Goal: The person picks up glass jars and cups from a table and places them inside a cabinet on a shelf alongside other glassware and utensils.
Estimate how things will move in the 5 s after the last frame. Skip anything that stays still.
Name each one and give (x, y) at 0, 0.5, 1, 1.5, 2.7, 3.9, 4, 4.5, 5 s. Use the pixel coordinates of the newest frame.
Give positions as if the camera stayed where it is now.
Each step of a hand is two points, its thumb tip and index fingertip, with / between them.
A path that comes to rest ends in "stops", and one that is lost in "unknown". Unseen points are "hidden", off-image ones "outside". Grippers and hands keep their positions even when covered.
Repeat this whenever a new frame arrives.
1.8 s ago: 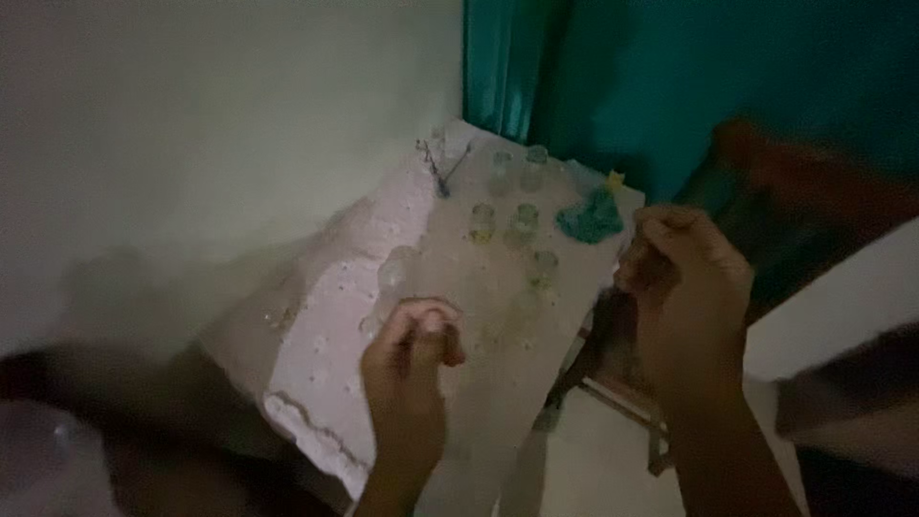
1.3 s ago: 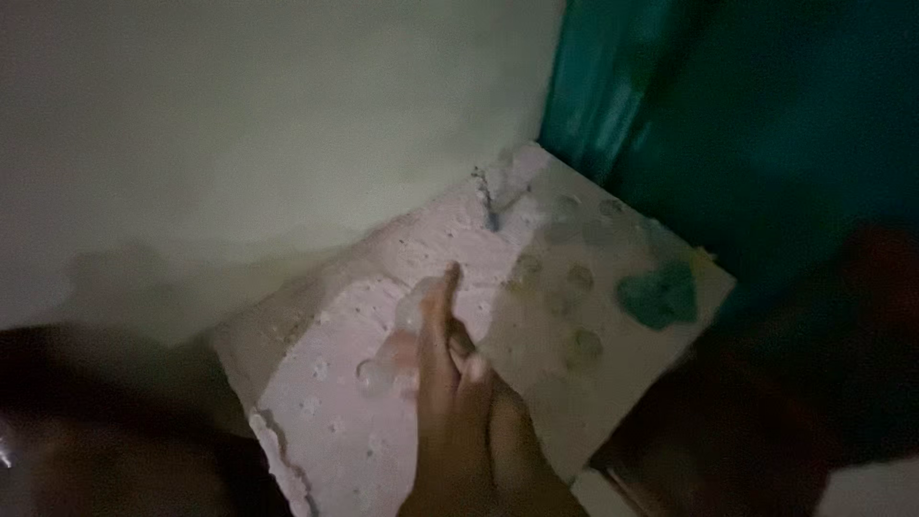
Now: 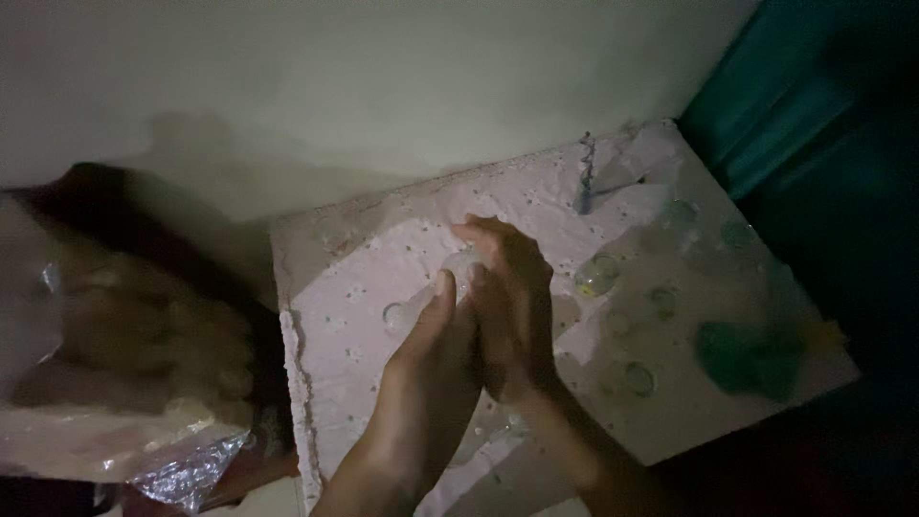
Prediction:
clear patterned glass tumbler: (399, 317) (399, 317) (399, 317) (398, 343) (352, 414) (361, 426) (361, 420) (356, 408) (367, 428)
clear glass cup with handle: (459, 271) (459, 271) (459, 271) (459, 271) hidden (457, 320) (448, 326) (445, 333) (446, 343)
left hand: (437, 283)/(504, 284) (269, 272)/(404, 266) (190, 380)/(253, 336) (239, 413)/(275, 384) (271, 400)/(328, 378) (273, 401)/(332, 379) (269, 400)/(327, 377) (339, 409)/(330, 397) (359, 439)/(331, 405)
right hand: (477, 265)/(463, 225) (488, 281)/(479, 283) (399, 376)/(401, 329) (387, 367)/(376, 334) (412, 317)/(420, 307) (421, 346)/(445, 304) (428, 350)/(441, 304) (414, 358)/(444, 312) (436, 364)/(445, 313)

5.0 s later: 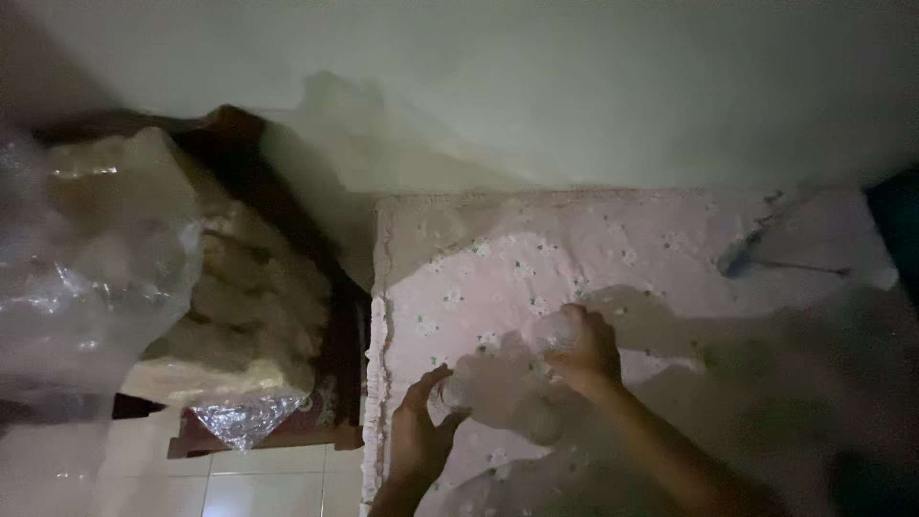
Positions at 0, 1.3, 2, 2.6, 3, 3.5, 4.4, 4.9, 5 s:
clear patterned glass tumbler: (455, 392) outside hidden hidden hidden hidden hidden hidden hidden
clear glass cup with handle: (553, 335) (389, 371) hidden hidden hidden hidden hidden hidden hidden
left hand: (468, 411)/(446, 371) outside unknown
right hand: (548, 356)/(567, 308) (446, 335)/(382, 343) unknown

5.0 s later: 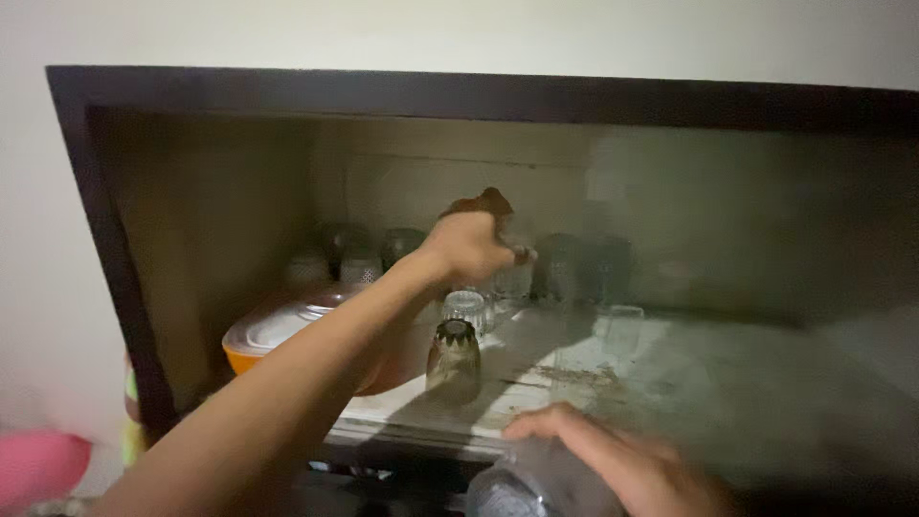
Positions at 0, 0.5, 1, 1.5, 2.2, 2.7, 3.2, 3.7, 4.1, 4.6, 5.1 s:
clear patterned glass tumbler: (511, 258) (525, 289) (537, 306) hidden hidden (488, 297) (493, 294) (488, 286) hidden hidden hidden
clear glass cup with handle: (531, 485) (526, 471) (483, 413) (440, 268) (513, 330) (522, 343) (523, 340) (528, 333) (528, 333) (528, 333) hidden
left hand: (530, 258)/(504, 224) (544, 283)/(528, 263) (533, 302)/(541, 288) (532, 304)/(545, 278) (457, 271)/(470, 260) (487, 290)/(500, 284) (495, 290)/(503, 286) (478, 234)/(496, 214) (365, 281)/(385, 225) (659, 448)/(698, 436) unknown
right hand: (527, 514)/(519, 430) (477, 499)/(476, 411) (464, 485)/(459, 372) (462, 317)/(460, 215) (503, 337)/(513, 319) (509, 356)/(517, 340) (511, 352)/(515, 336) (511, 284)/(516, 260) (458, 286)/(430, 266) (867, 407)/(809, 357) unknown

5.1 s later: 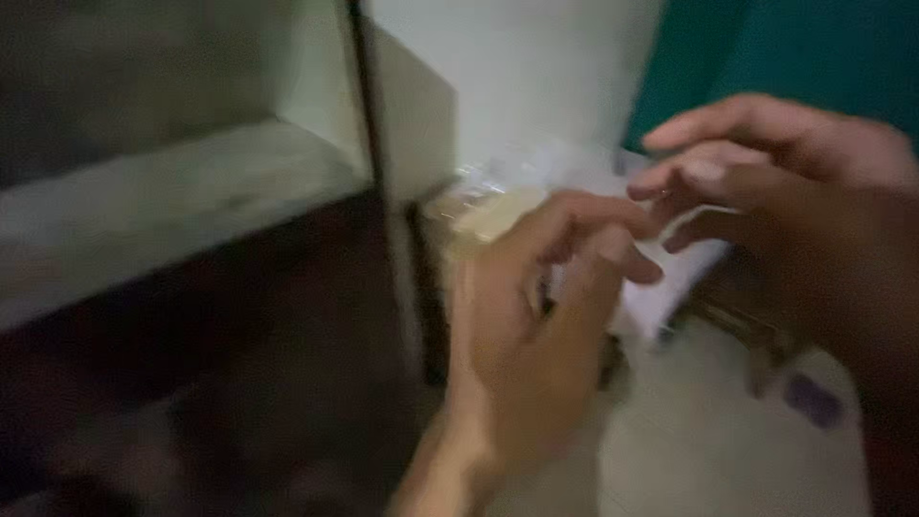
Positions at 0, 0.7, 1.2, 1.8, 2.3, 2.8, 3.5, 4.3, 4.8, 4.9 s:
round glass with colorful flower print: hidden hidden hidden hidden hidden (600, 185) (631, 164) (685, 22) outside outside
left hand: (611, 231)/(646, 230) (767, 165)/(778, 184) (700, 169)/(711, 182) (745, 86)/(749, 96) (680, 103)/(677, 106) (645, 133)/(642, 134) (667, 110)/(664, 110) (705, 32)/outside (691, 5)/outside (673, 17)/outside
right hand: (689, 163)/(661, 148) (906, 132)/(865, 146) (824, 139)/(805, 147) (744, 84)/(734, 91) (646, 136)/(642, 138) (600, 189)/(593, 174) (633, 152)/(625, 162) outside/(653, 14) outside outside

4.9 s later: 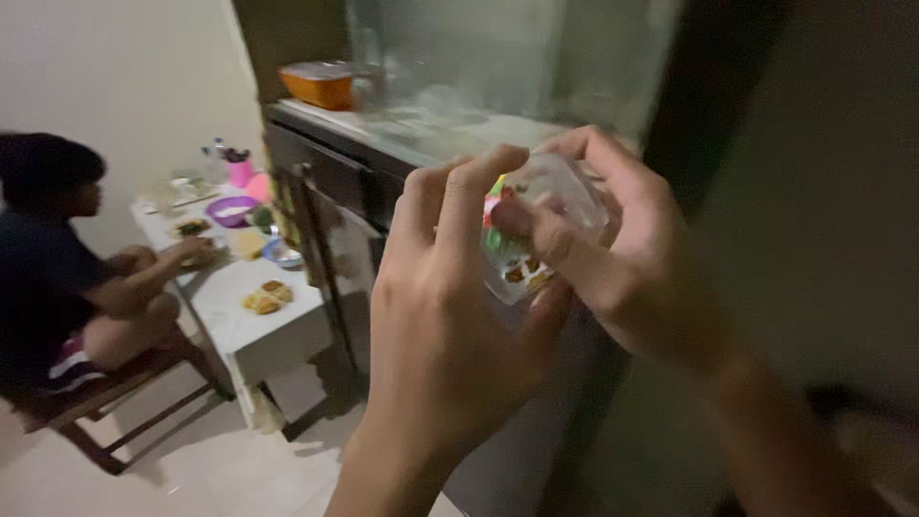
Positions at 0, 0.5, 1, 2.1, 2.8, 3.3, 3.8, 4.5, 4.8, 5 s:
round glass with colorful flower print: (540, 227) (325, 112) (231, 67) (314, 34) (385, 71) (387, 93) (373, 94) (382, 102) stops
sliding glass cabinet door: (495, 79) (495, 79) (495, 79) (495, 79) (495, 79) (495, 79) (495, 79) (495, 62) (479, 53) (472, 54)
left hand: (554, 278)/(514, 153) (346, 136)/(289, 66) (234, 96)/(199, 31) (299, 46)/(310, 7) (360, 93)/(388, 35) (356, 109)/(392, 80) (348, 107)/(379, 86) (350, 94)/(368, 63) (298, 45)/(302, 38) (281, 53)/(288, 43)
right hand: (528, 214)/(526, 177) (291, 102)/(312, 69) (189, 71)/(210, 34) outside outside outside outside (327, 41)/(339, 30) (324, 45)/(333, 36) (330, 42)/(338, 40)

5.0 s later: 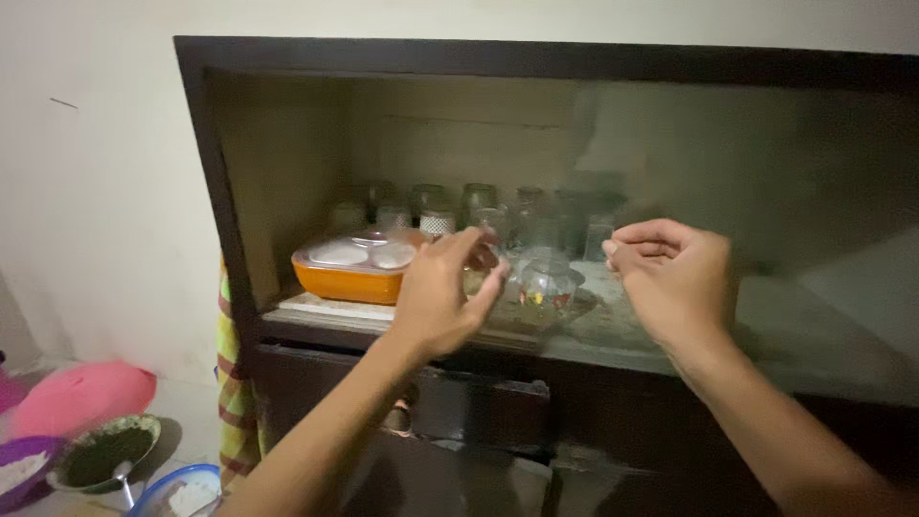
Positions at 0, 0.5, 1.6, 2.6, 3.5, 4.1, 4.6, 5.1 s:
sliding glass cabinet door: (747, 237) (635, 242) (394, 211) (493, 195) (493, 195) (493, 195) hidden hidden
sliding glass cabinet door: hidden hidden (641, 233) outside (642, 218) (518, 184) hidden hidden
left hand: (503, 269)/(498, 250) (434, 273)/(420, 251) (333, 354)/(335, 331) (895, 272)/outside (835, 232)/(861, 178) (765, 348)/(775, 299) outside unknown
right hand: (609, 249)/(612, 243) (488, 240)/(484, 239) (326, 253)/(326, 235) outside (778, 233)/(781, 215) (677, 227)/(675, 208) outside unknown

